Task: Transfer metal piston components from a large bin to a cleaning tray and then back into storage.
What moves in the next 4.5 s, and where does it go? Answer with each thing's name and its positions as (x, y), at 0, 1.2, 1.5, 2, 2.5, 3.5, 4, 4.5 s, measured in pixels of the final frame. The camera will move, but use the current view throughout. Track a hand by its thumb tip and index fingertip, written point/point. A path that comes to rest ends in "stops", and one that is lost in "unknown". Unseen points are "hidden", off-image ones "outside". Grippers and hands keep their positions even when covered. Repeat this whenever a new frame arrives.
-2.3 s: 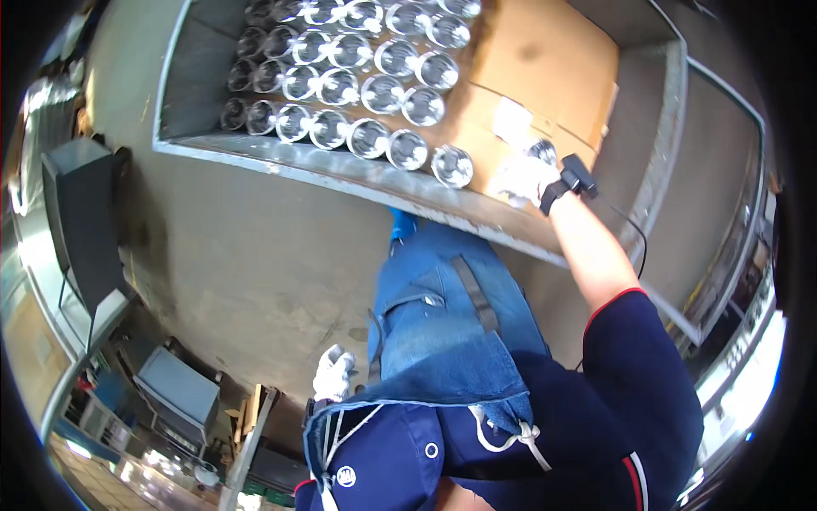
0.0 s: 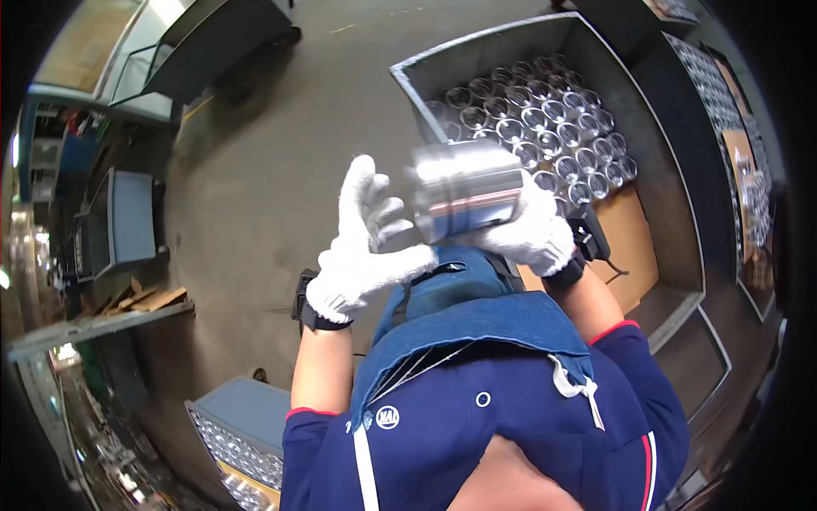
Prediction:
shiny metal piston: (466, 190) (475, 195) (485, 202) (502, 204) (539, 220) (597, 263) (606, 265) (603, 267)
left hand: (427, 260)/(359, 165) (467, 243)/(427, 140) (478, 252)/(445, 145) (493, 260)/(471, 149) (489, 268)/(502, 181) (436, 241)/(443, 198) (459, 232)/(460, 181) (452, 229)/(472, 190)
right hand: (459, 237)/(462, 169) (491, 228)/(503, 172) (492, 235)/(501, 183) (500, 242)/(505, 204) (528, 255)/(548, 212) (605, 289)/(602, 249) (613, 286)/(604, 255) (594, 286)/(593, 264)

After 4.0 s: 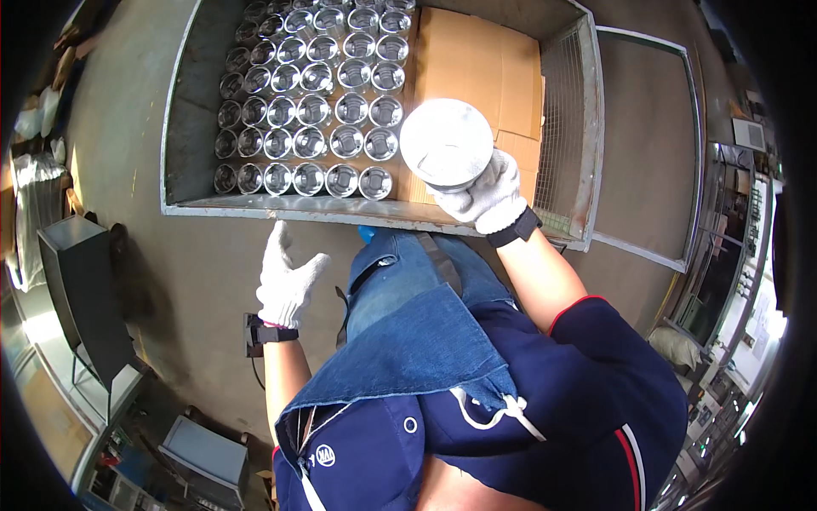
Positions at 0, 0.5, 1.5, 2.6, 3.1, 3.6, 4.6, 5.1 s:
shiny metal piston: (447, 146) (453, 143) (437, 142) (429, 142) (432, 160) (430, 174) (423, 153) hidden
shiny metal piston: (374, 183) (374, 183) (374, 183) (374, 183) (374, 183) (374, 183) (386, 170) (390, 145)
left hand: (323, 260)/(280, 224) (325, 249)/(303, 202) stops
right hand: (484, 140)/(443, 125) (471, 156)/(452, 131) (467, 128)/(451, 129) (459, 130)/(441, 127) (434, 157)/(433, 161) (419, 199)/(429, 196) (400, 199)/(396, 179) (395, 181)/(392, 160)

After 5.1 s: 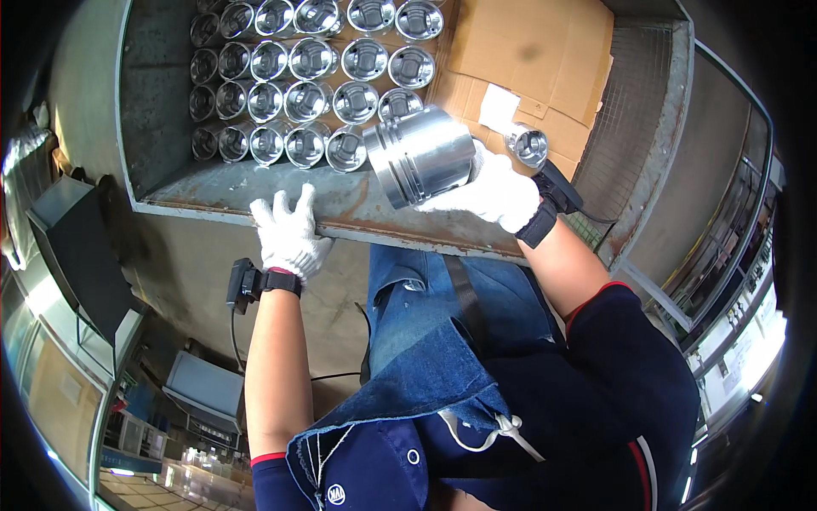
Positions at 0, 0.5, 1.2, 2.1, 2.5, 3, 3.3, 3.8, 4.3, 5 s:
shiny metal piston: (420, 157) (422, 149) (405, 96) (397, 76) (388, 81) (389, 76) (392, 57) (420, 62) (425, 56) (409, 155)
right hand: (421, 208)/(418, 162) (417, 202)/(416, 147) (403, 154)/(410, 78) (424, 137)/(391, 69) (390, 173)/(374, 94) (429, 150)/(388, 92) (479, 67)/(428, 81) (501, 80)/(497, 119) (513, 97)/(522, 102) (407, 184)/(414, 181)

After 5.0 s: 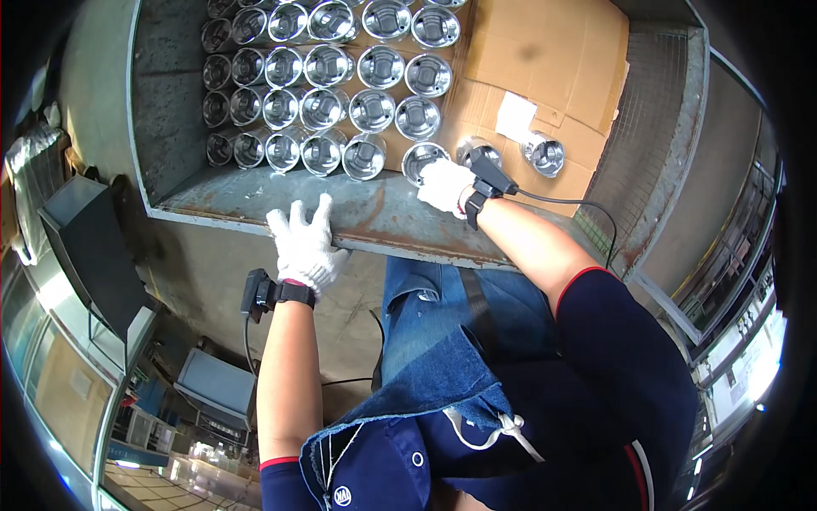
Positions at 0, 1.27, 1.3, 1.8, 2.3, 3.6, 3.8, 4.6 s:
shiny metal piston: (545, 156) (418, 130) (423, 132) (412, 139) (419, 131) (425, 135) (425, 135) hidden
left hand: (341, 251)/(320, 197) (338, 252)/(325, 196) (338, 251)/(325, 196) (338, 252)/(322, 198) (343, 249)/(321, 196) (350, 236)/(330, 192) (363, 288)/(342, 252) outside
right hand: (423, 193)/(430, 190) (433, 154)/(435, 140) (431, 160)/(432, 144) (416, 182)/(412, 141) (421, 172)/(418, 142) (443, 187)/(450, 177) (368, 224)/(380, 201) (247, 318)/(245, 299)

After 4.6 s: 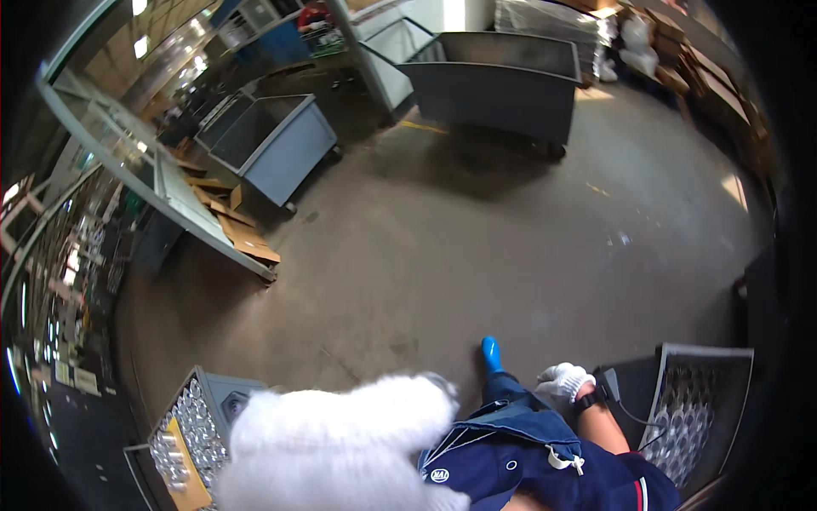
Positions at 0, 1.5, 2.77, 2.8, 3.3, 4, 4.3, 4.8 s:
left hand: (346, 424)/(315, 371) (333, 141)/(329, 148) (297, 99)/(288, 103) (298, 100)/(288, 105) (294, 86)/(291, 92) (304, 49)/(299, 51) (313, 33)/(310, 33) (332, 37)/(329, 43)
right hand: (538, 391)/(542, 382) (406, 120)/(412, 121) (320, 69)/(317, 63) (318, 69)/(314, 61) (326, 33)/(329, 23) (346, 15)/(349, 9) (344, 27)/(347, 26) (343, 29)/(345, 29)

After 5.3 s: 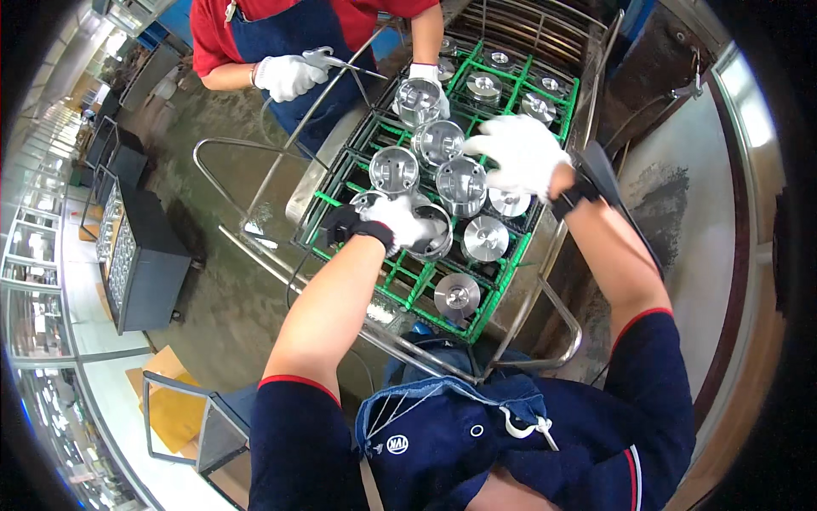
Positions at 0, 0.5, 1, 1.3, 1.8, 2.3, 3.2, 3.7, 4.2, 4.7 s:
pair of shiny metal pistons: (402, 224) (384, 232) (391, 234) (405, 224) (396, 231) (409, 225) (418, 226) (393, 250) (299, 455) (361, 505)
pair of shiny metal pistons: (451, 165) (436, 179) (446, 179) (458, 174) (445, 170) (460, 179) (476, 185) (455, 172) (471, 154) hidden
left hand: (437, 229)/(408, 202) (414, 244)/(384, 227) (422, 242)/(394, 226) (430, 232)/(402, 219) (415, 225)/(401, 226) (420, 220)/(408, 225) (423, 221)/(416, 224) (409, 237)/(394, 220) (307, 440)/(293, 435) (364, 493)/(358, 493)
right hand: (493, 175)/(471, 149) (443, 181)/(443, 177) (438, 175)/(446, 166) (437, 155)/(452, 152) (455, 175)/(452, 156) (474, 171)/(474, 159) (489, 187)/(489, 172) (466, 175)/(463, 162) (486, 131)/(479, 118) (375, 487)/(327, 411)

